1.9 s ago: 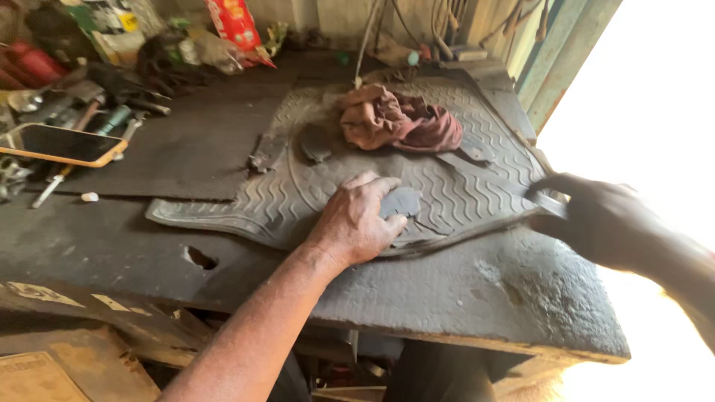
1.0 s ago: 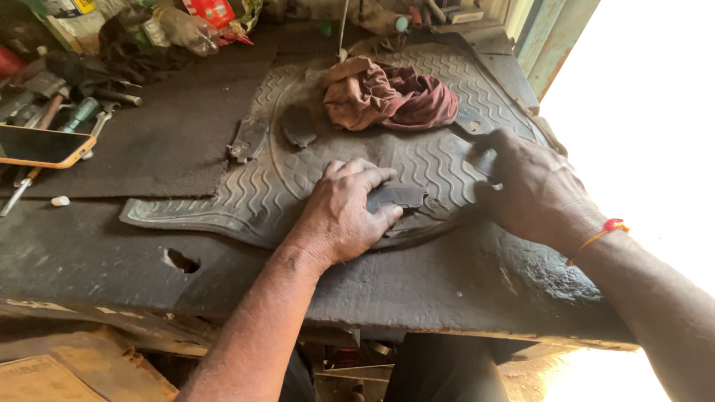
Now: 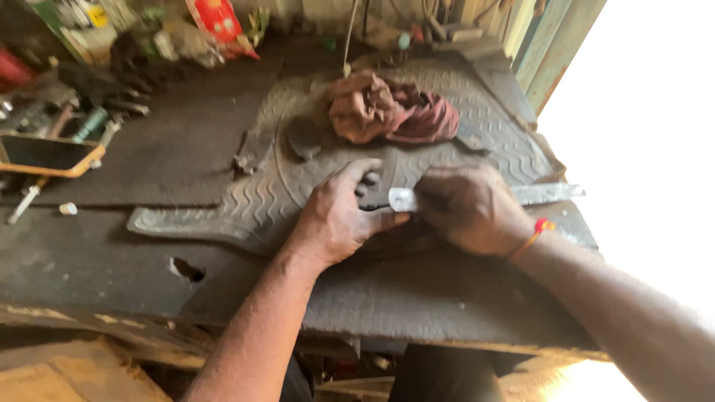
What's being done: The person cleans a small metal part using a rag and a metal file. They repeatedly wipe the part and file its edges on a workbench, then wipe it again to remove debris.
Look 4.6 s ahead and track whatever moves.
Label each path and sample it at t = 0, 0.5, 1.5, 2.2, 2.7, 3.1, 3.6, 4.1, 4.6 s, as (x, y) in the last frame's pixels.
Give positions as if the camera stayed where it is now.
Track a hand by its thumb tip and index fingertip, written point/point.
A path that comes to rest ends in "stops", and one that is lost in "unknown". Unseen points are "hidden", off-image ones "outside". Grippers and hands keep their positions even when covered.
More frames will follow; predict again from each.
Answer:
long flat metal blade (file): (486, 197) (486, 196) (491, 205) (509, 179) (449, 184) stops
dark curved brake pad: (382, 212) (381, 204) (390, 204) (384, 210) (384, 210) (384, 210) (384, 210) (399, 197) (678, 251)
thin metal shim plate: (373, 202) (373, 198) (381, 200) (303, 121) (338, 162) (356, 179) (352, 153) (354, 159) (578, 245)
left hand: (405, 215)/(377, 165) (398, 213)/(392, 201) (404, 219)/(397, 181) (312, 142)/(330, 158) (348, 160)/(338, 159) (358, 186)/(353, 179) (345, 160)/(335, 162) (346, 162)/(337, 166) (574, 242)/(566, 241)
right hand: (418, 209)/(429, 201) (414, 209)/(431, 204) (415, 220)/(404, 190) (422, 195)/(441, 174) (354, 181)/(352, 144) (397, 163)/(377, 157) (398, 191)/(396, 178) (410, 204)/(432, 185) (686, 251)/(672, 240)

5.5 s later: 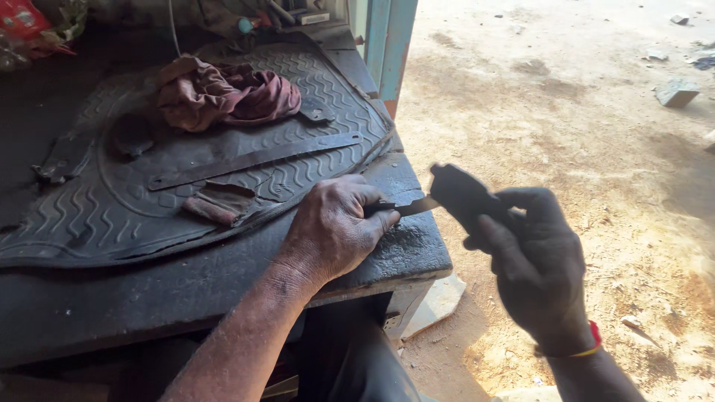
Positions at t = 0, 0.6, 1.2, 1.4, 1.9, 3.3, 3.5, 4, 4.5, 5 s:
dark curved brake pad: (471, 203) (408, 200) (418, 181) (407, 202) (410, 200) (486, 215) (485, 213) (477, 192) (434, 172) (437, 159)
thin metal shim plate: (404, 207) (394, 211) (405, 208) (399, 211) (398, 211) (388, 195) (389, 193) (401, 194) stops
left hand: (397, 215)/(386, 211) (391, 217)/(383, 218) (395, 216)/(386, 216) (395, 215)/(389, 216) (394, 215)/(385, 216) (395, 206)/(387, 182) (401, 196)/(394, 191) (391, 204)/(383, 203) stops
right hand: (487, 218)/(496, 199) (418, 200)/(439, 186) (429, 182)/(451, 169) (418, 191)/(439, 175) (417, 196)/(439, 182) (500, 219)/(505, 195) (502, 219)/(508, 192) (488, 195)/(503, 160) (447, 176)/(441, 146) (445, 169)/(450, 136)

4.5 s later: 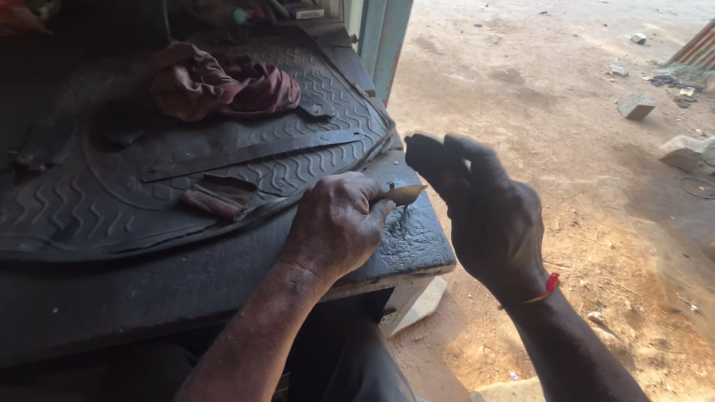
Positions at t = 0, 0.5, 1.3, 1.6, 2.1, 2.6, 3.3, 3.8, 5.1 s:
dark curved brake pad: (441, 170) (445, 157) (427, 179) (426, 179) (432, 170) (471, 185) (424, 176) (424, 206) (464, 162)
thin metal shim plate: (400, 194) (398, 198) (397, 200) (396, 199) (398, 198) (380, 167) (400, 163) (402, 199) (404, 202)
left hand: (391, 204)/(380, 204) (393, 207)/(383, 206) (393, 208)/(384, 206) (393, 209)/(383, 206) (391, 208)/(380, 207) (372, 190)/(372, 189) (373, 229)/(411, 191) (393, 210)/(400, 188) (391, 207)/(386, 207)
right hand: (449, 175)/(444, 146) (446, 168)/(451, 137) (429, 182)/(435, 155) (436, 175)/(440, 148) (437, 178)/(444, 150) (481, 193)/(488, 162) (391, 212)/(404, 177) (418, 230)/(411, 220) (464, 193)/(477, 153)

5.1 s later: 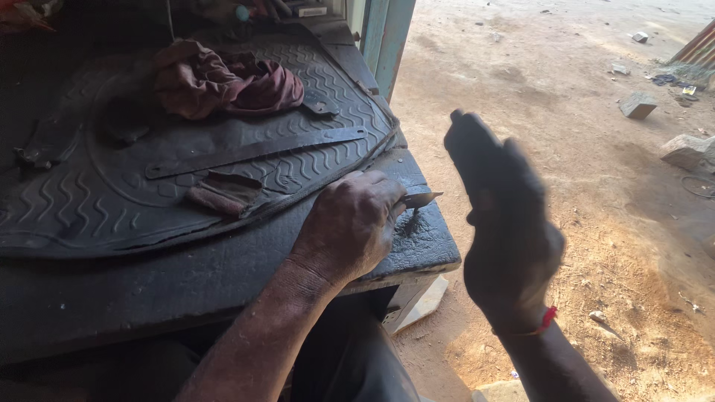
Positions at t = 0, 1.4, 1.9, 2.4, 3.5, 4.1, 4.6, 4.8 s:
long flat metal blade (file): (256, 150) (256, 150) (256, 150) (256, 150) (256, 150) (256, 150) (256, 150) (236, 166)
dark curved brake pad: (478, 160) (251, 183) (173, 225) (156, 154) (110, 175) (121, 177) (133, 173) (107, 167)
thin metal shim plate: (416, 200) (142, 103) (95, 157) outside outside outside hidden hidden
crumpled maroon rag: (228, 82) (228, 82) (228, 82) (228, 82) (135, 103) (134, 95) (199, 90) (212, 100)
left hand: (401, 204)/(396, 205) (151, 111)/(163, 100) (122, 153)/(131, 145) (103, 98)/(129, 91) outside/(116, 104) outside/(154, 98) (0, 77)/(140, 114) outside/(106, 105)
right hand: (476, 192)/(491, 150) (271, 166)/(261, 155) (181, 200)/(200, 207) (194, 153)/(188, 156) (113, 163)/(89, 141) (126, 160)/(104, 141) (228, 143)/(248, 147) (185, 246)/(210, 218)

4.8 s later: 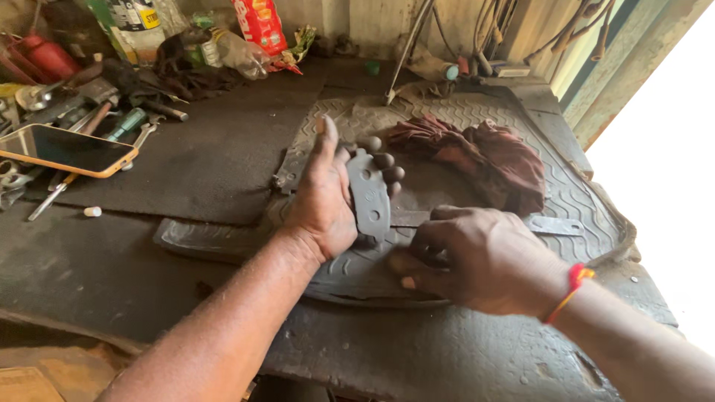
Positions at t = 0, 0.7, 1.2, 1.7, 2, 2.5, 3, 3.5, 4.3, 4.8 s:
long flat metal blade (file): (480, 221) (519, 205) (499, 229) (505, 229) (502, 228) (518, 233) (518, 233) (517, 228) (517, 219) (518, 216)
dark curved brake pad: (369, 198) (356, 187) (359, 189) (362, 192) (363, 193) (366, 193) (368, 192) (373, 193) stops
left hand: (318, 122)/(377, 145) (319, 126)/(344, 140) (327, 133)/(346, 146) (334, 134)/(349, 145) (335, 133)/(350, 144) (337, 134)/(352, 146) (337, 134)/(355, 145) (364, 148)/(369, 143) (367, 149)/(377, 146) (368, 151)/(376, 149)
right hand: (411, 281)/(426, 256) (460, 199)/(460, 175) (415, 232)/(402, 205) (414, 220)/(403, 206) (414, 222)/(404, 208) (406, 231)/(413, 215) (417, 216)/(421, 210) (416, 231)/(391, 205) (397, 231)/(385, 209) (398, 230)/(386, 209)

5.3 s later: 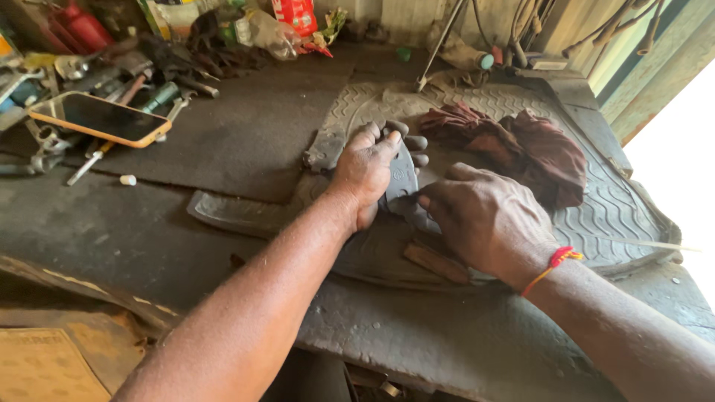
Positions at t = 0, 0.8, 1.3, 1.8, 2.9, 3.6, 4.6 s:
long flat metal blade (file): (542, 226) (536, 229) (537, 224) (550, 206) (539, 229) (535, 227) (546, 221)
left hand: (395, 136)/(404, 132) (398, 132)/(403, 130) (396, 132)/(402, 131) (397, 134)/(404, 132) (364, 116)/(380, 125) (362, 129)/(375, 136) (360, 127)/(372, 136)

